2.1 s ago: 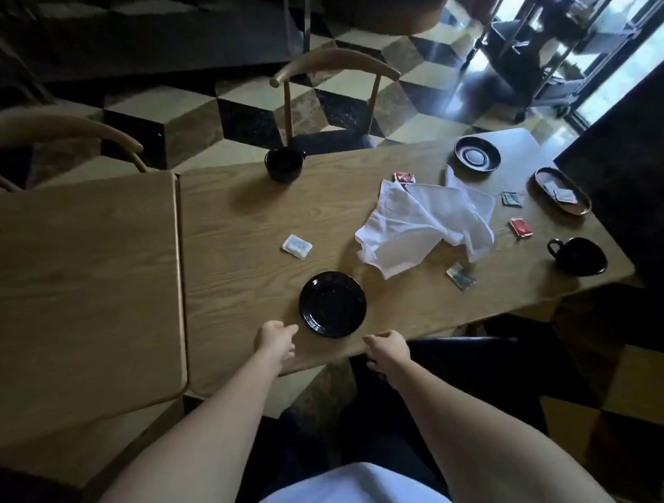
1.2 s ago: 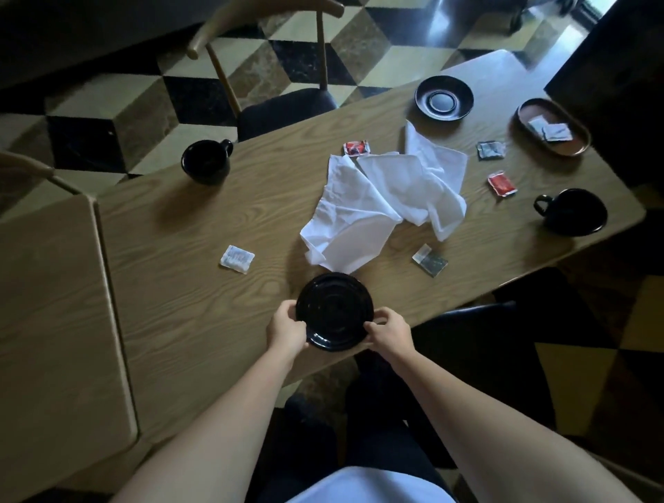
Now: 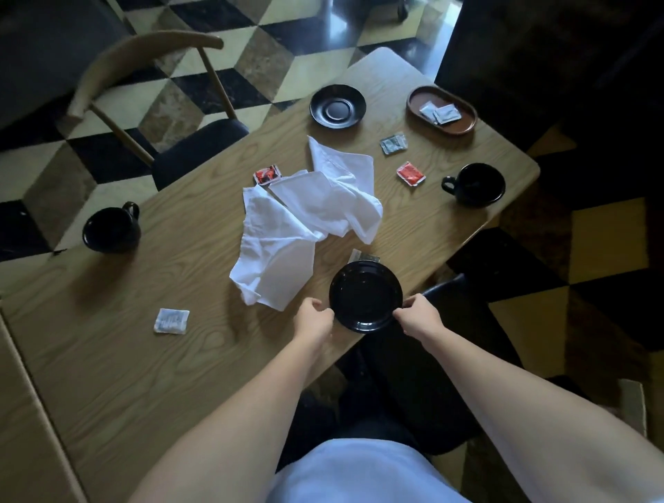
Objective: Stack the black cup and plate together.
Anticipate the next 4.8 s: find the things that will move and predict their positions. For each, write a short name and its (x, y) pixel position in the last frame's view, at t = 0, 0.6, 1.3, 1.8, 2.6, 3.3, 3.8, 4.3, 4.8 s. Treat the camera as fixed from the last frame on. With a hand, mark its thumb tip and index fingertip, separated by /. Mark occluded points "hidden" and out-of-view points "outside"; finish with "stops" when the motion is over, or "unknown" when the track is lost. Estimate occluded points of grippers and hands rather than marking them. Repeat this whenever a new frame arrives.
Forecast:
black saucer: (338, 107) (338, 107) (338, 107) (338, 113) (242, 150) (240, 157) stops
left hand: (326, 312)/(321, 302) (265, 227)/(272, 225) (300, 117)/(297, 109) (310, 116)/(311, 109) (214, 162)/(213, 152) (211, 168)/(208, 160) (224, 184)/(231, 176) (333, 265)/(346, 260) (418, 217)/(422, 206)
right hand: (395, 313)/(404, 304) (353, 228)/(355, 233) (362, 109)/(373, 107) (364, 113)/(359, 105) (271, 143)/(260, 139) (267, 149)/(260, 143) (286, 182)/(286, 175) (392, 274)/(394, 267) (491, 214)/(491, 215)

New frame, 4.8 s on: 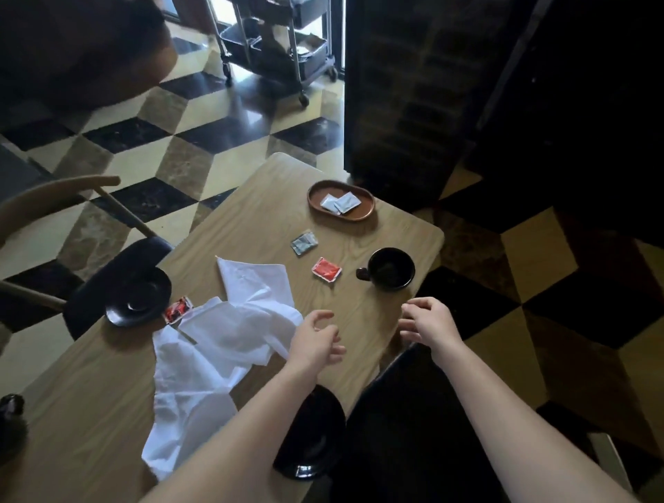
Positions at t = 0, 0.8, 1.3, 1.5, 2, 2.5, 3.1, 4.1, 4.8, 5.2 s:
black cup: (390, 270) (390, 275) (324, 377) (311, 418) (302, 429) (304, 427) (304, 426) hidden hidden hidden
black cup: (8, 430) (8, 430) (8, 430) (8, 430) (8, 430) (8, 430) (8, 430) (8, 430) outside (79, 351)
left hand: (332, 330)/(334, 315) (371, 279)/(363, 275) (306, 400)/(304, 387) (295, 449)/(292, 437) (290, 460)/(287, 447) (289, 457)/(279, 447) (271, 461)/(267, 468) outside outside (41, 378)/(42, 359)
right hand: (405, 304)/(406, 303) (404, 285)/(405, 275) (349, 380)/(329, 360) (336, 415)/(313, 396) (325, 423)/(302, 410) (326, 422)/(308, 405) (315, 422)/(321, 400) outside/(0, 417) (4, 411)/outside (99, 336)/(88, 335)

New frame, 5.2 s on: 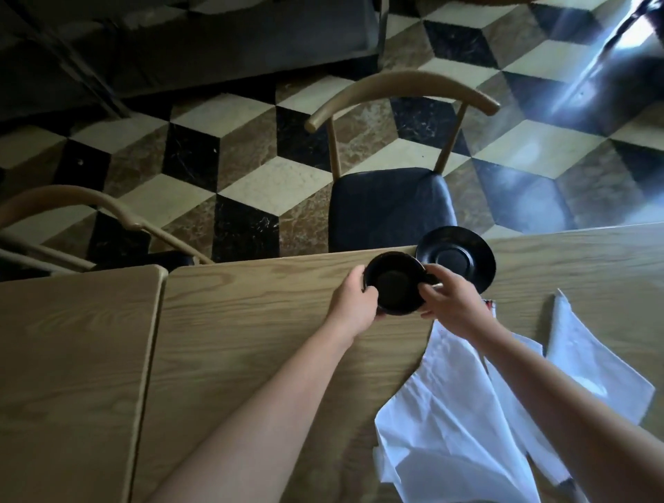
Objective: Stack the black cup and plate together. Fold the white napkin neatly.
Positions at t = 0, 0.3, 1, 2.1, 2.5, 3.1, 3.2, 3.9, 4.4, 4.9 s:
black cup: (395, 282) (460, 264) (459, 254) stops
white cloth napkin: (451, 425) (451, 425) (451, 425) (451, 425) (451, 425) (467, 431) (474, 445) outside outside (37, 370)
left hand: (367, 286)/(371, 265) (430, 266)/(441, 253) (435, 256)/(441, 243) (461, 284)/(458, 279) (422, 384)/(410, 365) (451, 401)/(451, 412) (454, 398)/(465, 409) (92, 485)/outside outside outside
right hand: (424, 288)/(412, 274) (489, 273)/(472, 264) (481, 260)/(471, 250) (520, 283)/(524, 280) (491, 429)/(495, 430) outside/(429, 460) outside/(445, 454) unknown

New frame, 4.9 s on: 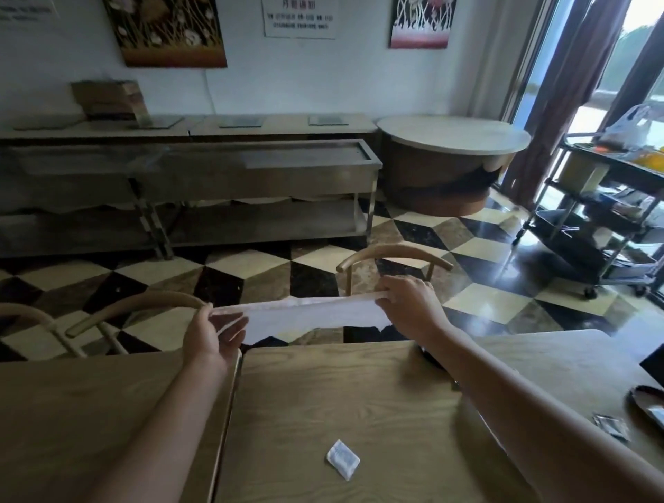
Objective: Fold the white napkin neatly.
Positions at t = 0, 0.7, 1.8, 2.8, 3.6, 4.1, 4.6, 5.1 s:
white cloth napkin: (306, 316) (320, 435) (331, 414) (330, 417) (329, 411) stops
left hand: (216, 305)/(232, 311) outside (260, 406)/(259, 406) (259, 381)/(254, 384) (308, 450)/(309, 453) (244, 448)/(250, 457) (391, 451)/(392, 454) (380, 436)/(381, 427)
right hand: (380, 299)/(375, 296) outside (403, 390)/(400, 391) (389, 367)/(393, 376) (332, 456)/(327, 453) (408, 443)/(403, 442) (377, 367)/(370, 359) (375, 376)/(376, 375)

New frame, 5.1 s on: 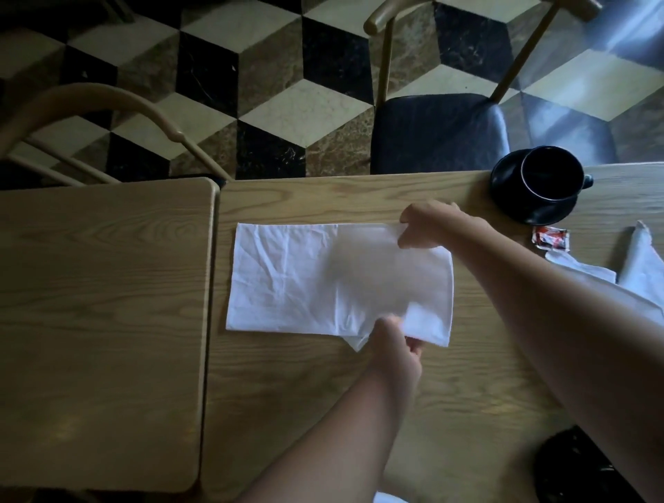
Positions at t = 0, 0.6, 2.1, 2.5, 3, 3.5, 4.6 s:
white cloth napkin: (340, 280) (326, 435) (326, 395) (322, 352) (327, 315) (328, 311) (328, 308)
left hand: (404, 322)/(407, 311) (213, 483)/(221, 467) (274, 486)/(276, 483) (263, 402)/(261, 394) (266, 284)/(263, 287) (270, 270)/(266, 271) (286, 364)/(287, 361)
right hand: (409, 239)/(410, 233) (417, 461)/(405, 456) (387, 490)/(390, 482) (383, 407)/(386, 406) (368, 280)/(376, 292) (372, 265)/(377, 272) (367, 361)/(361, 359)

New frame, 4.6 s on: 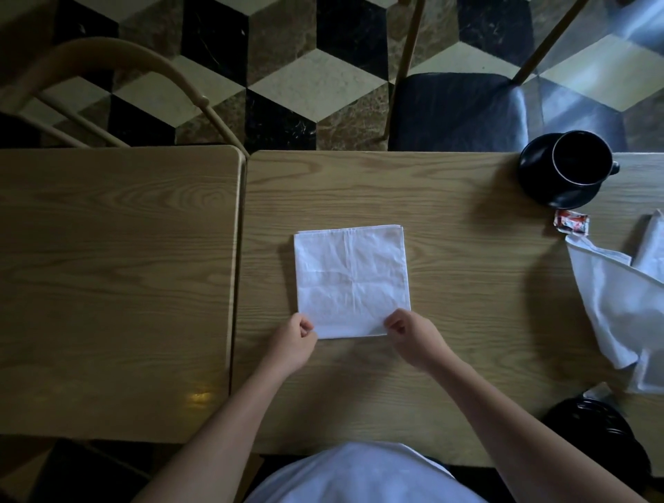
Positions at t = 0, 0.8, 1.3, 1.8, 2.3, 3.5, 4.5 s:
white cloth napkin: (352, 281) (350, 296) (348, 375) (348, 351) (349, 343) (349, 340) (332, 338)
left hand: (312, 331)/(312, 329) (297, 325)/(286, 325) (288, 419)/(280, 413) (289, 358)/(292, 358) (294, 327)/(295, 327) (296, 344)/(299, 338) (338, 353)/(341, 353)
right hand: (390, 331)/(384, 330) (399, 320)/(401, 326) (397, 420)/(398, 430) (405, 372)/(402, 373) (404, 327)/(399, 332) (396, 357)/(391, 362) (354, 335)/(358, 335)

